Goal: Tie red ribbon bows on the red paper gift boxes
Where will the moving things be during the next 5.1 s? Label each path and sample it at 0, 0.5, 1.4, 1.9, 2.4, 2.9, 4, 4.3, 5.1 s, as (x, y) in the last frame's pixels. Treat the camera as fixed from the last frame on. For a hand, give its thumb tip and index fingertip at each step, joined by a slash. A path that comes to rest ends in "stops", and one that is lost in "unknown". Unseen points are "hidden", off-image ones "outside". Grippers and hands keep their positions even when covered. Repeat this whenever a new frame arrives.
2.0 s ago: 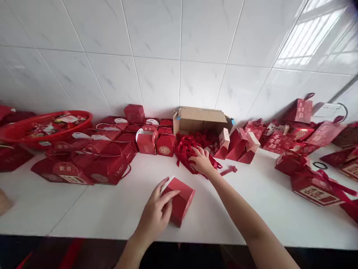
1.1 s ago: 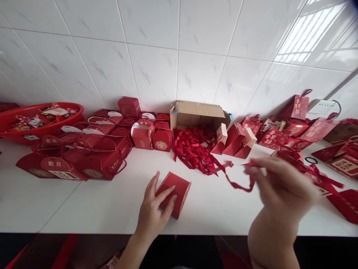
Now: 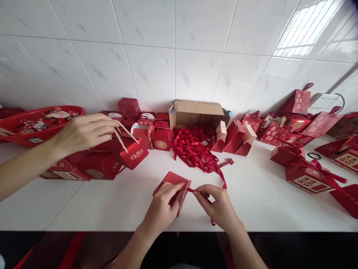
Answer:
red paper gift box with rounded flaps: (173, 190) (174, 190) (176, 192) (174, 193) (174, 195) (174, 195) (182, 200) stops
red satin ribbon: (213, 194) (210, 195) (198, 209) (209, 190) (191, 195) (191, 198) (178, 190) (172, 190) (188, 190)
left hand: (180, 193)/(187, 184) (180, 193)/(186, 185) (176, 188)/(182, 182) (163, 179)/(156, 170) (167, 182)/(162, 176) (167, 182)/(162, 177) (150, 187)/(148, 193) (132, 203)/(131, 207) (160, 190)/(163, 197)
right hand: (197, 193)/(194, 195) (195, 194)/(192, 195) (191, 188)/(187, 177) (227, 181)/(221, 186) (176, 184)/(175, 190) (174, 183)/(173, 189) (196, 170)/(193, 173) (204, 211)/(197, 210) (200, 194)/(202, 187)

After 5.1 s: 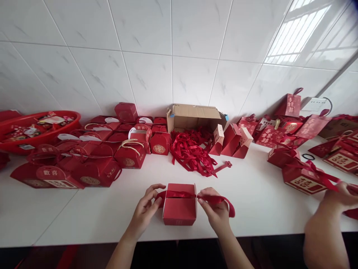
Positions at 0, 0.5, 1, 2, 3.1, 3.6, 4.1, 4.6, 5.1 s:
red satin ribbon: (187, 195) (185, 198) (185, 196) (178, 194) (183, 218) (185, 225) (181, 212) (180, 197) (184, 199)
left hand: (159, 196)/(162, 204) (163, 191)/(156, 202) (166, 193)/(163, 199) (154, 198)/(158, 185) (160, 160)/(169, 155) (173, 165)/(184, 146) (195, 187)/(179, 139) (172, 178)/(181, 158) (167, 185)/(164, 164)
right hand: (200, 199)/(201, 191) (204, 185)/(210, 206) (208, 189)/(212, 203) (208, 195)/(202, 183) (218, 165)/(212, 163) (221, 163)/(210, 162) (195, 188)/(186, 185) (197, 186)/(183, 186) (211, 185)/(202, 181)

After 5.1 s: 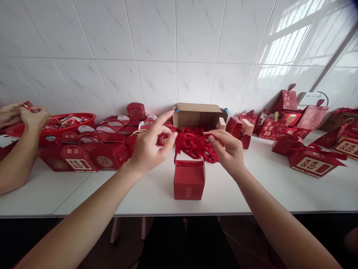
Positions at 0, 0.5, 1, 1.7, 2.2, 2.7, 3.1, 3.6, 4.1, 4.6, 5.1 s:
red satin ribbon: (189, 145) (189, 164) (191, 171) (188, 172) (189, 171) (190, 171) (191, 171) (203, 159) (195, 163) (188, 162) (193, 159)
left hand: (174, 136)/(172, 114) (140, 170)/(143, 160) (163, 169)/(161, 165) (185, 172)/(181, 163) (184, 171)/(179, 171) (184, 172)/(179, 174) (182, 172)/(172, 172) (195, 160)/(190, 152) (183, 160)/(181, 156) (183, 164)/(175, 174) (196, 151)/(197, 147)
right hand: (212, 138)/(204, 136) (236, 170)/(235, 176) (222, 165)/(220, 161) (192, 178)/(193, 168) (196, 174)/(203, 174) (204, 169)/(210, 178) (210, 170)/(214, 181) (212, 159)/(209, 162) (194, 162)/(194, 167) (192, 166)/(192, 169) (190, 163)/(195, 176)

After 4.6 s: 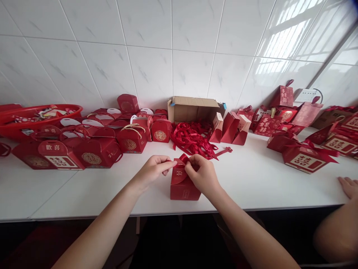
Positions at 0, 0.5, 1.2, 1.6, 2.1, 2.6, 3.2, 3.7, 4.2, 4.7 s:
red satin ribbon: (184, 160) (188, 157) (185, 163) (185, 164) (189, 170) (185, 174) stops
left hand: (179, 162)/(169, 173) (193, 148)/(194, 144) (184, 162)/(179, 164) (185, 161)/(181, 161) (186, 168)/(186, 167) (184, 172)/(187, 172) (178, 167)/(178, 169) (187, 165)/(182, 169) (191, 170)/(187, 171) (190, 167)/(186, 170)
right hand: (188, 164)/(188, 167) (186, 162)/(191, 175) (186, 167)/(185, 167) (187, 165)/(188, 177) (194, 165)/(187, 173) (196, 170)/(186, 161) (204, 169)/(189, 167) (201, 162)/(193, 162) (198, 170)/(194, 171) (199, 172)/(196, 175)

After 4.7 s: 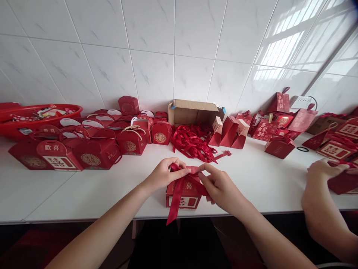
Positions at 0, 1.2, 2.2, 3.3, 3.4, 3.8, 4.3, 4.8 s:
red paper gift box with rounded flaps: (184, 191) (183, 188) (183, 191) (253, 159) (269, 152) stops
red satin ribbon: (186, 173) (188, 171) (188, 175) (261, 153) (273, 143) stops
red gift box with gold rope handles: (132, 140) (132, 140) (132, 140) (135, 140) (135, 140) (159, 154) (174, 167) (181, 183)
red satin ribbon: hidden hidden hidden hidden hidden hidden (203, 165) (222, 170)
left hand: (190, 170)/(186, 172) (190, 173)/(186, 173) (191, 180)/(184, 179) (140, 143)/(130, 135) (141, 144)/(130, 136) (157, 160)/(157, 147) (170, 170)/(171, 155) (179, 186)/(186, 169)
right hand: (199, 175)/(196, 178) (204, 168)/(201, 167) (207, 171)/(204, 174) (245, 174)/(275, 167) (239, 171)/(258, 161) (205, 170)/(203, 160) (208, 166)/(203, 164) (235, 151)/(238, 146)

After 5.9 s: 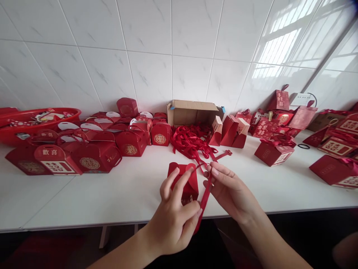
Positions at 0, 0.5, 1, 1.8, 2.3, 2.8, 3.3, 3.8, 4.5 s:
red gift box with gold rope handles: (185, 182) (185, 182) (186, 188) (184, 188) (182, 187) (183, 189) (184, 191) (184, 191) (184, 186)
red satin ribbon: (205, 196) (207, 198) (204, 205) (203, 201) (206, 171) (195, 194) (195, 194) (196, 193) (189, 176)
left hand: (194, 212)/(196, 215) (196, 227)/(200, 218) (182, 174)/(187, 171) (179, 161)/(182, 163) (170, 174)/(169, 169) (169, 172)/(166, 166) (170, 166)/(171, 168) (170, 166)/(170, 168) (166, 173)/(165, 167)
right hand: (212, 171)/(211, 165) (209, 163)/(212, 164) (193, 169)/(199, 164) (188, 162)/(186, 166) (229, 141)/(216, 151) (177, 164)/(178, 176) (173, 167)/(173, 175) (175, 167)/(174, 174) (198, 178)/(199, 177)

